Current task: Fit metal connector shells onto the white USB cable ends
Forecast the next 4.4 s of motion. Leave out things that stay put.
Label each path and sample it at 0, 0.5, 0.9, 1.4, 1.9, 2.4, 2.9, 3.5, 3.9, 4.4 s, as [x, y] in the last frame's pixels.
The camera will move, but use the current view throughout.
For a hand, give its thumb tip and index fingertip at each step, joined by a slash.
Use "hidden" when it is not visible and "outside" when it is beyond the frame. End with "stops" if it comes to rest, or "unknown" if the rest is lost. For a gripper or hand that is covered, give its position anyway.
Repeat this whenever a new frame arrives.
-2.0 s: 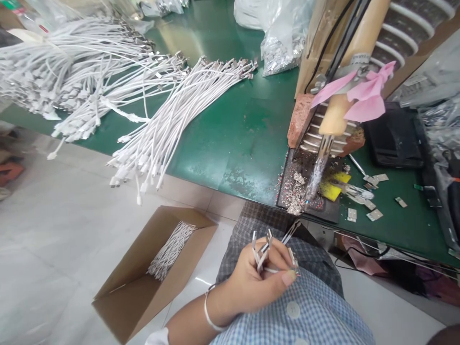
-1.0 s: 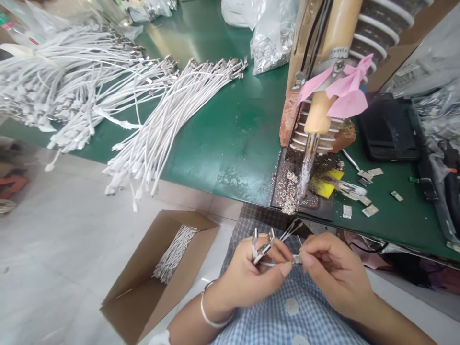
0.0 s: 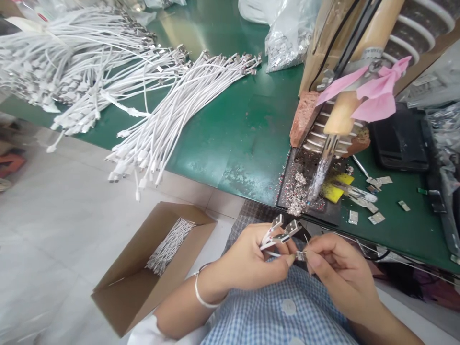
bunch of white USB cables: [272, 242] [273, 205] [277, 195] [278, 192] [278, 193] [277, 193] [278, 195] [278, 196] [277, 196] [277, 201]
thin solder wire: [305, 240] [307, 235] [313, 225] [314, 222] [314, 222] [311, 223] [312, 220] [312, 219] [310, 220] [309, 223]
left hand: [291, 265]/[283, 265] [291, 235]/[285, 235] [296, 223]/[288, 223] [299, 219]/[291, 219] [300, 221]/[291, 220] [297, 222]/[290, 222] [295, 222]/[290, 224] [297, 224]/[290, 226] [295, 224]/[290, 227] [294, 232]/[290, 232]
right hand: [310, 253]/[306, 259] [317, 244]/[316, 249] [320, 234]/[321, 237] [322, 232]/[324, 235] [320, 230]/[324, 234] [317, 230]/[319, 234] [316, 227]/[320, 230] [317, 227]/[319, 229] [316, 227]/[317, 229] [314, 231]/[316, 234]

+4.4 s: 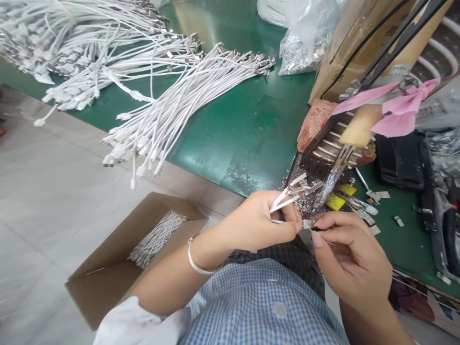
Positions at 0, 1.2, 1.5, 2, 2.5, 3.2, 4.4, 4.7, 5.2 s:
bunch of white USB cables: [280, 204] [279, 194] [279, 194] [278, 195] [275, 200] [272, 232] [277, 265] [274, 260] [273, 257]
thin solder wire: [310, 229] [313, 222] [313, 222] [313, 222] [306, 228] [309, 261] [323, 250] [322, 248] [321, 247]
left hand: [296, 236]/[293, 236] [308, 216]/[297, 218] [307, 216]/[297, 218] [305, 218]/[294, 220] [292, 226]/[290, 226] [297, 257]/[284, 257] [305, 291]/[277, 288] [294, 275]/[278, 282] [290, 271]/[280, 278]
right hand: [315, 237]/[317, 240] [317, 229]/[320, 232] [318, 230]/[320, 234] [319, 231]/[321, 235] [312, 236]/[313, 240] [318, 270]/[319, 276] [327, 270]/[326, 271] [325, 267]/[323, 268] [322, 267]/[324, 272]

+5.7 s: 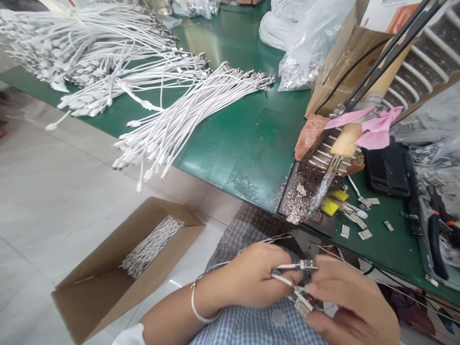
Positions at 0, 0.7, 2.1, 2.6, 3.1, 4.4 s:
bunch of white USB cables: [286, 274] [279, 267] [287, 272] [282, 257] [285, 239] [287, 230]
thin solder wire: [323, 251] [322, 247] [320, 244] [320, 253] [314, 234] [313, 227]
left hand: [295, 279]/[278, 283] [294, 273]/[292, 278] [293, 269]/[303, 273] [285, 251]/[297, 253] [284, 234]/[294, 236] [289, 227]/[299, 230]
right hand: [318, 310]/[316, 300] [320, 282]/[318, 284] [318, 264]/[313, 276] [325, 257]/[316, 255] [318, 244]/[321, 247] [314, 234]/[315, 236]

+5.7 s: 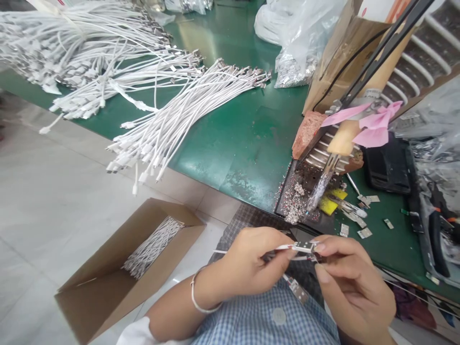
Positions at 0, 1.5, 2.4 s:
bunch of white USB cables: [283, 252] [285, 248] [287, 239]
thin solder wire: [316, 261] [311, 240] [309, 224]
left hand: [290, 252]/[297, 256] [289, 238]/[294, 246] [289, 228]/[294, 234]
right hand: [320, 269]/[322, 277] [315, 247]/[313, 248] [316, 229]/[314, 232]

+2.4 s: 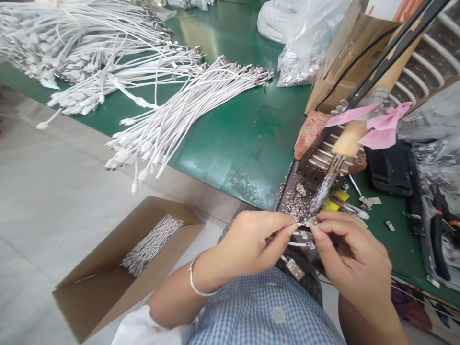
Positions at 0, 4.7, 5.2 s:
bunch of white USB cables: hidden [153, 175] [237, 240]
left hand: [291, 229]/[295, 235] [161, 150]/[181, 161] unknown

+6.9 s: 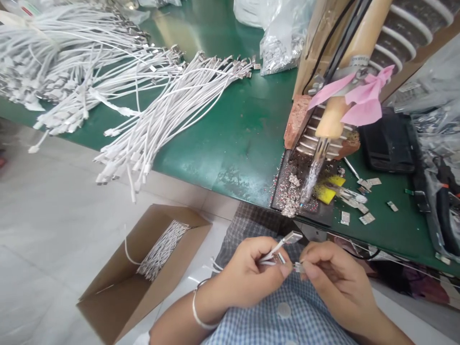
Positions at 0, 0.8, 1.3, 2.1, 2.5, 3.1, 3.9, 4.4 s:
bunch of white USB cables: [272, 256] [272, 217] [273, 213] [273, 214] [272, 218] [281, 259] [277, 255] [276, 260]
thin solder wire: [306, 246] [303, 224] [306, 218] [303, 220] [302, 229] [328, 237] [307, 252] hidden
left hand: [294, 269]/[284, 277] [298, 222]/[286, 228] [298, 216]/[288, 225] [298, 218]/[287, 226] [295, 227]/[287, 232] [305, 265]/[293, 281] [294, 254]/[295, 261] [298, 261]/[302, 266]
right hand: [308, 264]/[303, 268] [309, 232]/[308, 235] [308, 224]/[309, 228] [309, 226]/[309, 230] [308, 236]/[309, 238] [339, 253]/[344, 249] [305, 251]/[312, 259] [312, 252]/[318, 266]

